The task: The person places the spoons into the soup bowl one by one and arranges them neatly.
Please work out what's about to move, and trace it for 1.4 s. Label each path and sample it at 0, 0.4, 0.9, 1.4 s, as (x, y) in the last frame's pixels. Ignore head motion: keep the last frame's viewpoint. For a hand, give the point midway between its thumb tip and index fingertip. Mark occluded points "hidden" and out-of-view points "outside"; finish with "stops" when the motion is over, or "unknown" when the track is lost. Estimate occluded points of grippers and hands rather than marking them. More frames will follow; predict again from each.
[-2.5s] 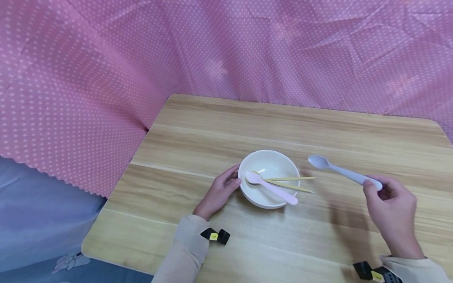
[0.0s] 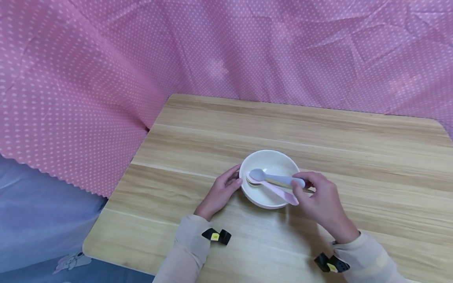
right hand: (290, 181) (285, 185) (282, 191) unknown

